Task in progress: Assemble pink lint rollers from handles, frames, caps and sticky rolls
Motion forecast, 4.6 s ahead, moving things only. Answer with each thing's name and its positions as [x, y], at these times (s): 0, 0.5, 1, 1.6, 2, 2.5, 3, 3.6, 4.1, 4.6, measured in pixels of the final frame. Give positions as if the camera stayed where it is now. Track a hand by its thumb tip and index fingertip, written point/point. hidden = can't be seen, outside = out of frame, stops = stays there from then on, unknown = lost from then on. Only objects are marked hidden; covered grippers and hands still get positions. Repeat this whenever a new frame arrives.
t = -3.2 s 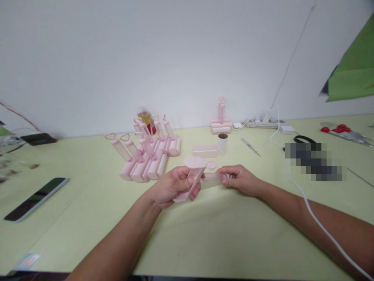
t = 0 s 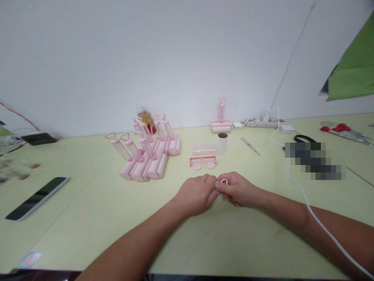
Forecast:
clear pink handle tube: [212, 183] [212, 183] [212, 182] [202, 172] [205, 175] [206, 172] [219, 147] [220, 147] [220, 151] [217, 149]
pink heart-loop handle cap: [224, 183] [223, 183] [224, 180] [229, 166] [229, 164] [229, 163] [230, 160] [227, 156] [226, 157] hidden
left hand: [219, 192]/[214, 188] [220, 192]/[215, 188] [218, 188]/[215, 179] [204, 176]/[208, 168] [202, 180]/[205, 166] [208, 172]/[200, 163] [221, 153]/[221, 142] [224, 152]/[221, 141] [210, 149]/[208, 142] [215, 164]/[211, 147]
right hand: [214, 185]/[222, 193] [214, 186]/[221, 193] [216, 182]/[220, 188] [227, 167]/[231, 172] [228, 165]/[231, 170] [231, 164]/[228, 160] [233, 160]/[229, 153] [231, 162]/[227, 153] [227, 159]/[234, 141] unknown

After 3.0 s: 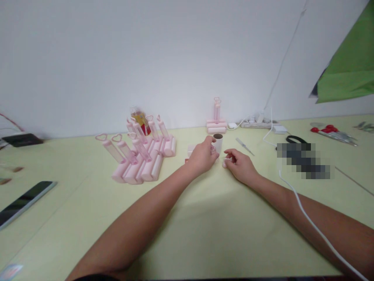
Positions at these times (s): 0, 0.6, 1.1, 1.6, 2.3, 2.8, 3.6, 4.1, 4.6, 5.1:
pink heart-loop handle cap: [225, 162] [222, 158] [221, 159] hidden hidden hidden [213, 156] stops
pink roller frame: [217, 125] [217, 125] [217, 125] [217, 125] [217, 125] [217, 125] [231, 123] [253, 141] [276, 134] [277, 134]
clear pink handle tube: [217, 113] [217, 113] [217, 113] [217, 113] [217, 113] [217, 113] [250, 110] [274, 131] [291, 130] [295, 128]
pink heart-loop handle cap: [217, 101] [217, 101] [217, 101] [217, 101] [217, 101] [217, 101] [262, 100] [292, 120] [303, 126] [311, 123]
translucent roller cover: [217, 130] [217, 130] [217, 130] [217, 130] [217, 130] [217, 130] [228, 129] [237, 153] [245, 152] [247, 140]
white sticky roll: hidden hidden hidden hidden hidden hidden [229, 129] [247, 150] [267, 137] [267, 138]
left hand: [216, 154]/[216, 143] [219, 154]/[216, 142] [205, 151]/[203, 144] [210, 166]/[206, 148] [205, 162]/[200, 146] [214, 178]/[215, 161] [216, 179]/[218, 170] [239, 167]/[230, 153] [240, 157]/[239, 150] [241, 144]/[241, 138]
right hand: [228, 161]/[224, 154] [225, 163]/[222, 155] [222, 160]/[229, 143] unknown

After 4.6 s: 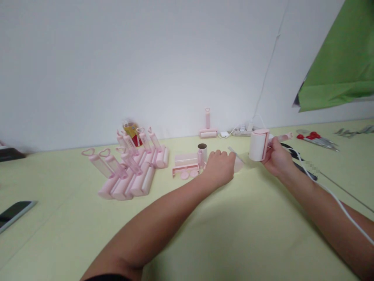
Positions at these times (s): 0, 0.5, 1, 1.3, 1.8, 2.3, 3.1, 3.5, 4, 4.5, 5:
pink roller frame: [265, 144] [265, 144] [251, 153] [227, 168] [201, 201] [203, 229] [204, 233] [200, 220] stops
clear pink handle tube: [278, 140] [281, 139] [269, 145] [249, 165] [222, 207] [214, 261] [213, 268] [205, 255] stops
pink heart-loop handle cap: [288, 137] [293, 134] [284, 138] [270, 159] [243, 216] outside outside outside stops
translucent roller cover: [237, 162] [239, 149] [233, 152] [225, 154] stops
white sticky roll: [257, 147] [257, 147] [244, 157] [218, 168] [192, 197] [203, 210] [205, 212] [198, 190] [202, 188] stops
round pink end cap: hidden hidden hidden hidden hidden hidden hidden hidden [217, 184] [218, 186] [219, 192]
left hand: [232, 168]/[231, 161] [233, 154]/[233, 148] [224, 156]/[229, 145] [230, 177]/[221, 161] [202, 201]/[198, 182] [211, 224]/[212, 214] [212, 227]/[216, 215] [200, 203]/[207, 187] [202, 199]/[202, 176] [202, 196]/[199, 173] [201, 193]/[199, 175]
right hand: [273, 138]/[267, 139] [275, 137]/[269, 142] [261, 145]/[257, 150] [242, 165]/[235, 166] [226, 195]/[224, 195] [215, 213]/[217, 204] [220, 221]/[222, 208] [217, 208]/[218, 203] [219, 190]/[214, 180] [218, 191]/[216, 181] [218, 194]/[213, 185]

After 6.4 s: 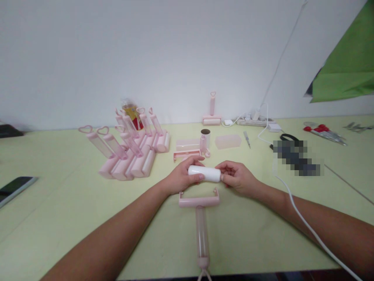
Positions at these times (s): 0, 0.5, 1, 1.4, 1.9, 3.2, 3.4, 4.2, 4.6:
translucent roller cover: [228, 141] [228, 141] [228, 141] [228, 141] [228, 141] [228, 141] [228, 142] [218, 144] [218, 143]
white sticky roll: [205, 173] [200, 166] [209, 166] [209, 167] [211, 164] [251, 177] [242, 159] [242, 159] [238, 142]
round pink end cap: hidden hidden [191, 165] [192, 165] [192, 164] [225, 164] [231, 163] stops
left hand: [205, 177]/[204, 161] [197, 169]/[194, 158] [203, 173]/[191, 161] [203, 174]/[191, 161] [203, 170]/[190, 162] [201, 174]/[202, 171] [191, 165]/[193, 163] [180, 160]/[178, 156] [181, 161]/[177, 157]
right hand: [219, 177]/[216, 171] [225, 170]/[222, 168] [227, 169]/[222, 163] [222, 175]/[219, 166] [223, 173]/[222, 160] [238, 169]/[233, 165] [240, 147]/[237, 136] [228, 146]/[223, 138] [236, 134]/[235, 128]

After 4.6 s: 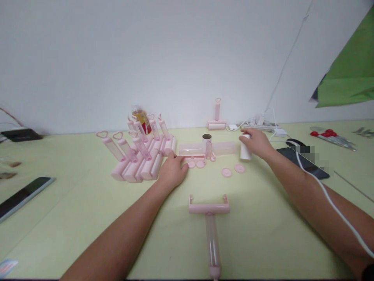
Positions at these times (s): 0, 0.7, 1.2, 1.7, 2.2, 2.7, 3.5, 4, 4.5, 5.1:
pink roller frame: [209, 208] [209, 208] [209, 208] [209, 208] [217, 209] [210, 191] [200, 188] [205, 190] [208, 189] [175, 202]
clear pink handle tube: [213, 241] [213, 241] [213, 241] [213, 241] [213, 242] [217, 220] [218, 189] [221, 192] [224, 188] [241, 165]
pink heart-loop handle cap: [216, 273] [216, 273] [216, 273] [216, 273] [216, 274] [231, 249] hidden hidden hidden hidden
left hand: [188, 164]/[184, 160] [216, 194]/[215, 191] [207, 182]/[205, 181] [200, 176]/[198, 176] [220, 207]/[213, 199] [215, 195]/[206, 197] [206, 185]/[216, 179] [213, 188]/[220, 190] [214, 185]/[220, 182] [189, 199]/[208, 196]
right hand: [242, 138]/[240, 132] [241, 139]/[242, 129] [214, 160]/[213, 154] [211, 158]/[213, 156] [229, 160]/[229, 163] [223, 170]/[221, 168] [226, 201]/[223, 197] [225, 201]/[222, 196] [227, 195]/[222, 188] [244, 177]/[242, 172]

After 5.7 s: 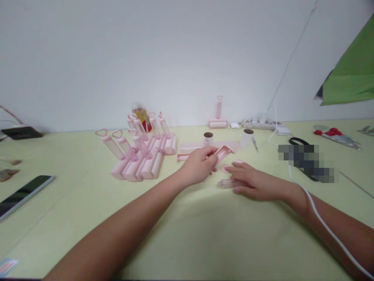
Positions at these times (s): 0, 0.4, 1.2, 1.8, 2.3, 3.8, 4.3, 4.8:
pink roller frame: [221, 155] [244, 155] [241, 155] [233, 157] stops
clear pink handle tube: [234, 178] [227, 186] [229, 176] [222, 183] [221, 190] [209, 179] [213, 188] [214, 189]
pink heart-loop handle cap: hidden hidden hidden [239, 186] [230, 187] [236, 178] [235, 182] [239, 172]
left hand: [218, 158]/[225, 158] [239, 156]/[238, 154] [234, 157]/[232, 156] [217, 187]/[214, 182] [225, 198]/[215, 192] [217, 183]/[214, 174] [222, 194]/[220, 185] [223, 196]/[220, 188]

